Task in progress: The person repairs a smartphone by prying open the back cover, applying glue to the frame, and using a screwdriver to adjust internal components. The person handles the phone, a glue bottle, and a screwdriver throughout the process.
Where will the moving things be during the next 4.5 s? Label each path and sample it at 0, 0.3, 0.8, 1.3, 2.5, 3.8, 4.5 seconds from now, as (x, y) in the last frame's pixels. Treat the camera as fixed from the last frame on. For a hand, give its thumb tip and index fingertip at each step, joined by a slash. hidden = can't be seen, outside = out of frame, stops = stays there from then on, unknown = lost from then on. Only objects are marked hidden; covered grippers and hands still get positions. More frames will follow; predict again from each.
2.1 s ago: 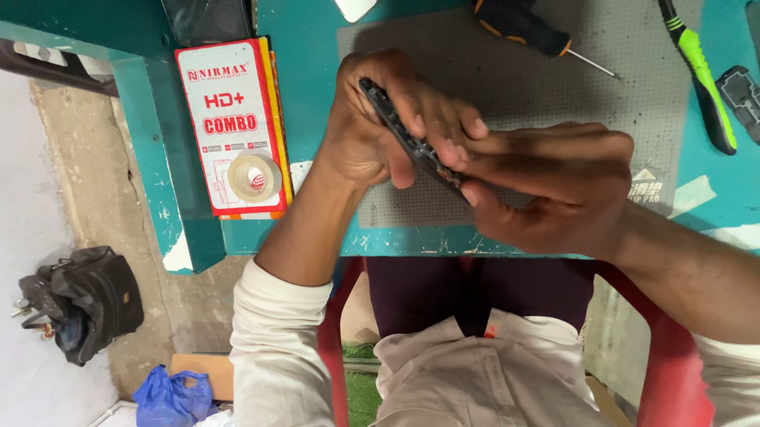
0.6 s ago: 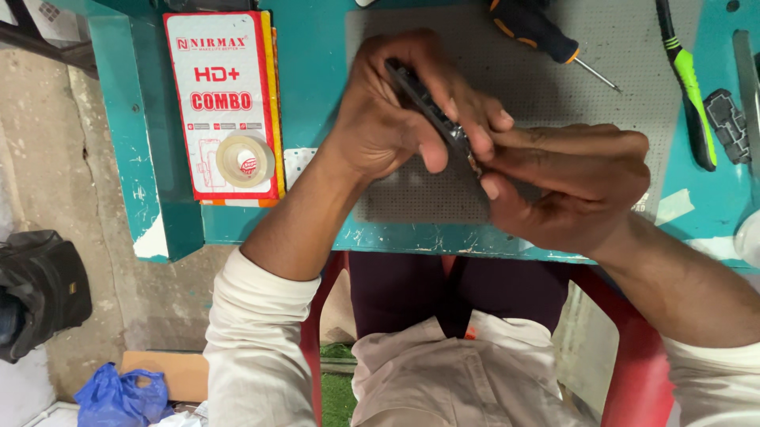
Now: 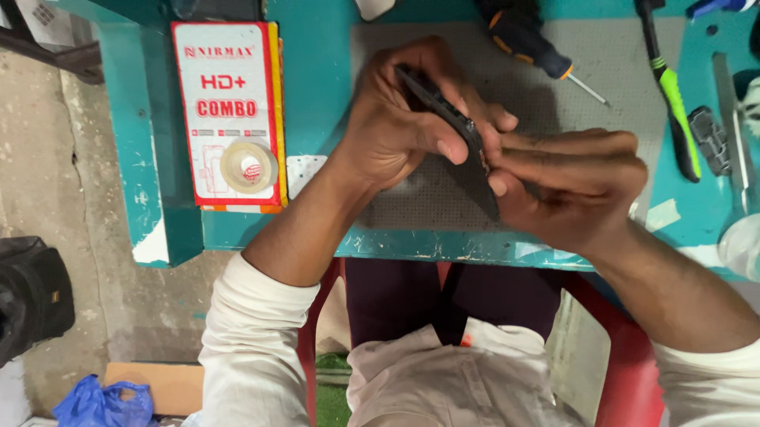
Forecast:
black smartphone with open back: (461, 142) (459, 127) (472, 132) stops
left hand: (464, 151)/(448, 113) (451, 135)/(450, 117) (460, 101)/(451, 84) (467, 98)/(451, 79) (471, 99)/(454, 83) stops
right hand: (492, 172)/(497, 148) (490, 158)/(484, 132) (496, 136)/(489, 117) (497, 129)/(488, 107) (502, 128)/(495, 103) stops

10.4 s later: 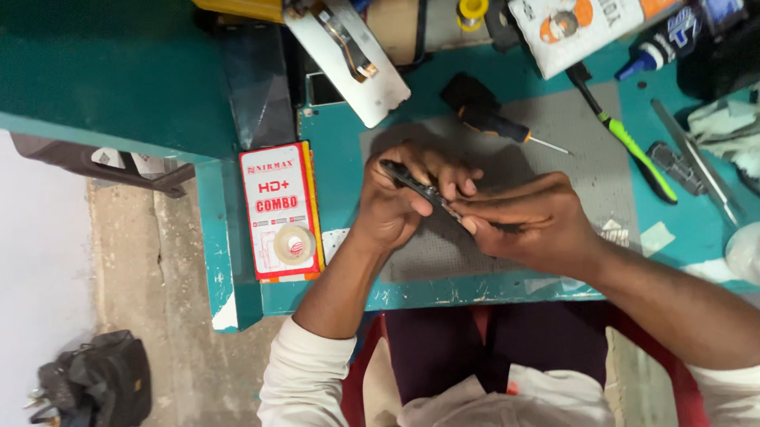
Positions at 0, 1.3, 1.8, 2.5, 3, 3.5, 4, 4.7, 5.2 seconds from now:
left hand: (428, 212)/(422, 183) (423, 219)/(420, 186) (416, 224)/(424, 192) (427, 219)/(435, 189) (432, 219)/(432, 200) (436, 218)/(431, 193) (439, 218)/(430, 194) (439, 220)/(427, 195) (436, 219)/(422, 193)

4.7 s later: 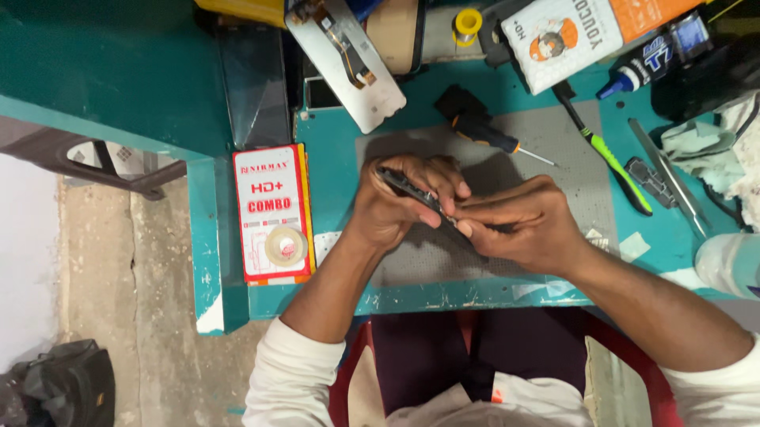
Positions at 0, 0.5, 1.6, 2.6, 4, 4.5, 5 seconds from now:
right hand: (463, 229)/(458, 214) (462, 227)/(457, 210) (468, 219)/(462, 204) (467, 220)/(459, 202) (470, 205)/(461, 190) stops

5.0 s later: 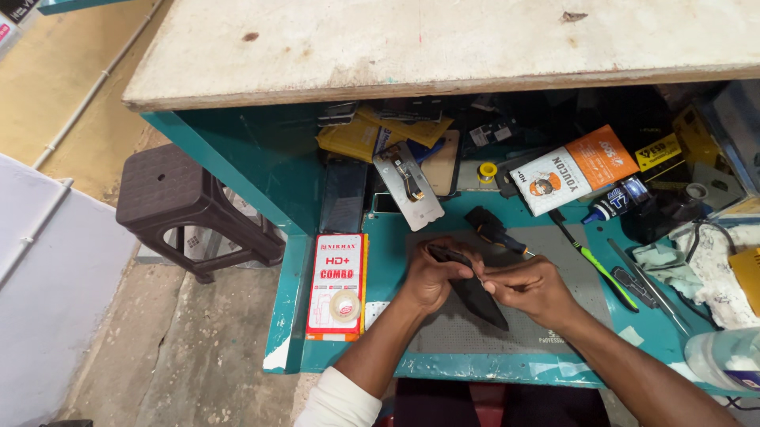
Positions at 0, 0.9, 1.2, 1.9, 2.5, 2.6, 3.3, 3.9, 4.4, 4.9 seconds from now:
left hand: (470, 277)/(469, 264) (472, 278)/(470, 266) (472, 280)/(471, 270) (473, 277)/(468, 270) (473, 277)/(463, 272) (473, 277)/(464, 271) (472, 279)/(466, 273) (471, 281)/(468, 273) (469, 282)/(464, 274) (468, 283)/(456, 274)

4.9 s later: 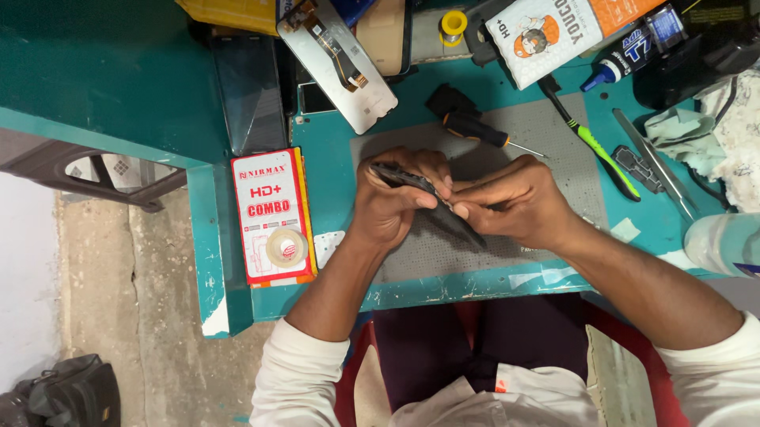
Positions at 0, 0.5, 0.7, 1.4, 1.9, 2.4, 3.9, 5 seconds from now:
black smartphone with open back: (436, 209) (435, 208) (434, 210) (436, 211) (432, 208) (425, 173) (431, 169) (430, 183)
left hand: (433, 202)/(417, 190) (431, 203)/(421, 191) (430, 202)/(416, 192) (433, 208)/(421, 194) (432, 198)/(420, 187) (380, 132)/(402, 120) (455, 210)/(395, 121) (388, 179)/(438, 185)
right hand: (459, 210)/(450, 196) (459, 211)/(449, 196) (458, 213)/(449, 197) (461, 214)/(452, 202) (460, 216)/(450, 195) (447, 188)/(440, 183) (444, 195)/(446, 165) (443, 198)/(461, 159)

